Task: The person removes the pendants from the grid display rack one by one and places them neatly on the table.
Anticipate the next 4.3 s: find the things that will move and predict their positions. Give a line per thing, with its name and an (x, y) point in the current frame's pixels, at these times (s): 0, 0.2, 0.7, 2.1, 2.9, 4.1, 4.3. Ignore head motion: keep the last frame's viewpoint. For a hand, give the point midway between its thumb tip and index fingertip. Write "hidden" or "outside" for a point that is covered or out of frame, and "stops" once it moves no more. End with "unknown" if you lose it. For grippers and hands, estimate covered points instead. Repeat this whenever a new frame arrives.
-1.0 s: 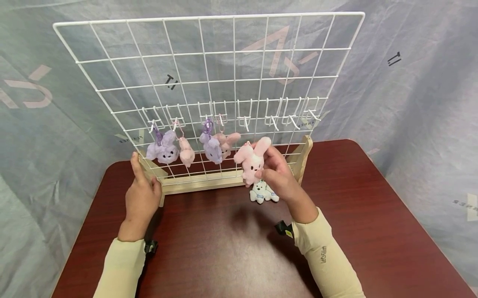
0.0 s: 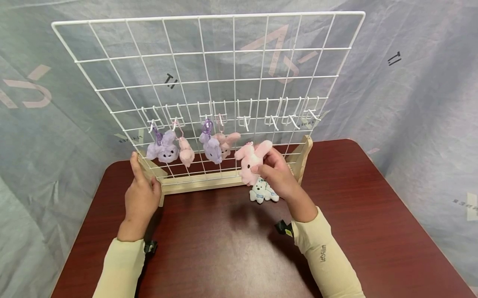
pink plush bunny pendant: (251, 164) (250, 164) (247, 167) (239, 170) (240, 175) (241, 179) (241, 180)
right hand: (253, 162) (250, 162) (249, 168) (242, 161) (241, 162) stops

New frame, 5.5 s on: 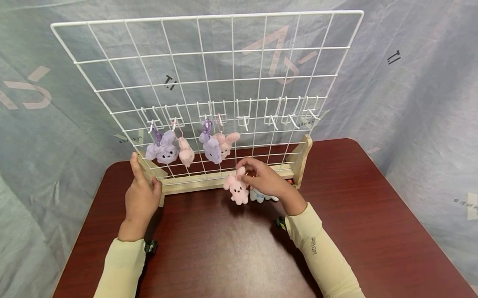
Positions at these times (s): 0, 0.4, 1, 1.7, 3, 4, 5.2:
right hand: (238, 174) (239, 181) (242, 186) (244, 186) (244, 176) (232, 160) (225, 151)

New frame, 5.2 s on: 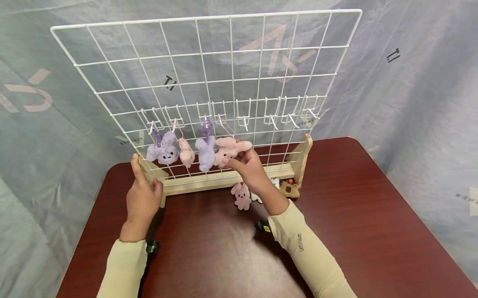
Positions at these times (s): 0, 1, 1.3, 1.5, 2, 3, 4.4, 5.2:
pink plush bunny pendant: (228, 152) (233, 166) (234, 169) (232, 169) (233, 170) (233, 172) (226, 177) (227, 182)
right hand: (225, 151) (227, 151) (227, 161) (230, 161) (228, 165) (231, 173) (221, 176) (221, 181)

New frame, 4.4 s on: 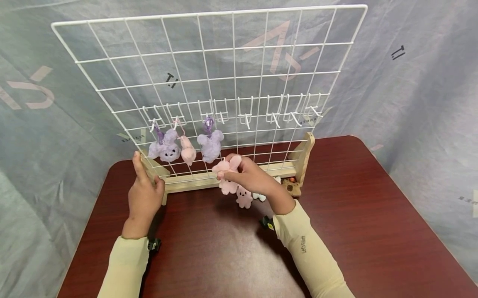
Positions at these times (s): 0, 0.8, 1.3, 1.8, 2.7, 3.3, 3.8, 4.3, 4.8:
pink plush bunny pendant: (228, 175) (229, 180) (229, 183) (229, 185) (229, 193) (227, 197) stops
right hand: (222, 175) (222, 180) (223, 183) (223, 184) (223, 188) (225, 189) (227, 189) (226, 189) (230, 186)

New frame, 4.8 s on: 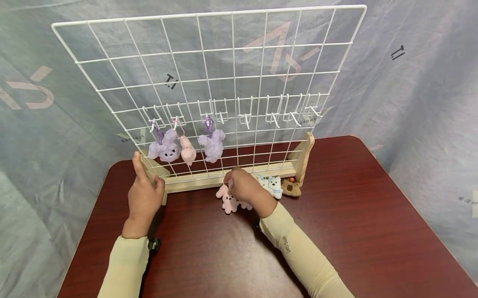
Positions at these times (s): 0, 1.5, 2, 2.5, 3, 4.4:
purple plush bunny pendant: (213, 146) (213, 146) (213, 146) (208, 154) (210, 158) (221, 158)
right hand: (229, 186) (217, 156) (213, 151) (204, 155) (209, 151) (216, 154)

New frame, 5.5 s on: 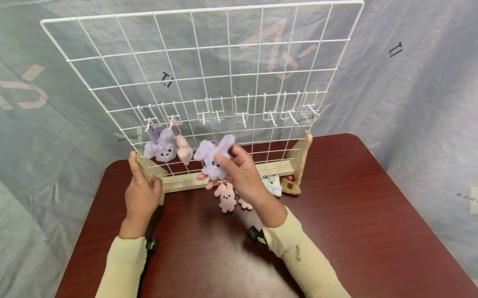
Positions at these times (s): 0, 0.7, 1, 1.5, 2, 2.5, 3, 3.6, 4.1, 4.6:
purple plush bunny pendant: (214, 160) (212, 163) (211, 163) (210, 164) (208, 168) (206, 170) (207, 169) (206, 175) (206, 178) (204, 180)
right hand: (213, 151) (210, 158) (210, 158) (209, 159) (207, 163) (207, 165) (207, 161) (206, 159) (206, 162) (205, 166)

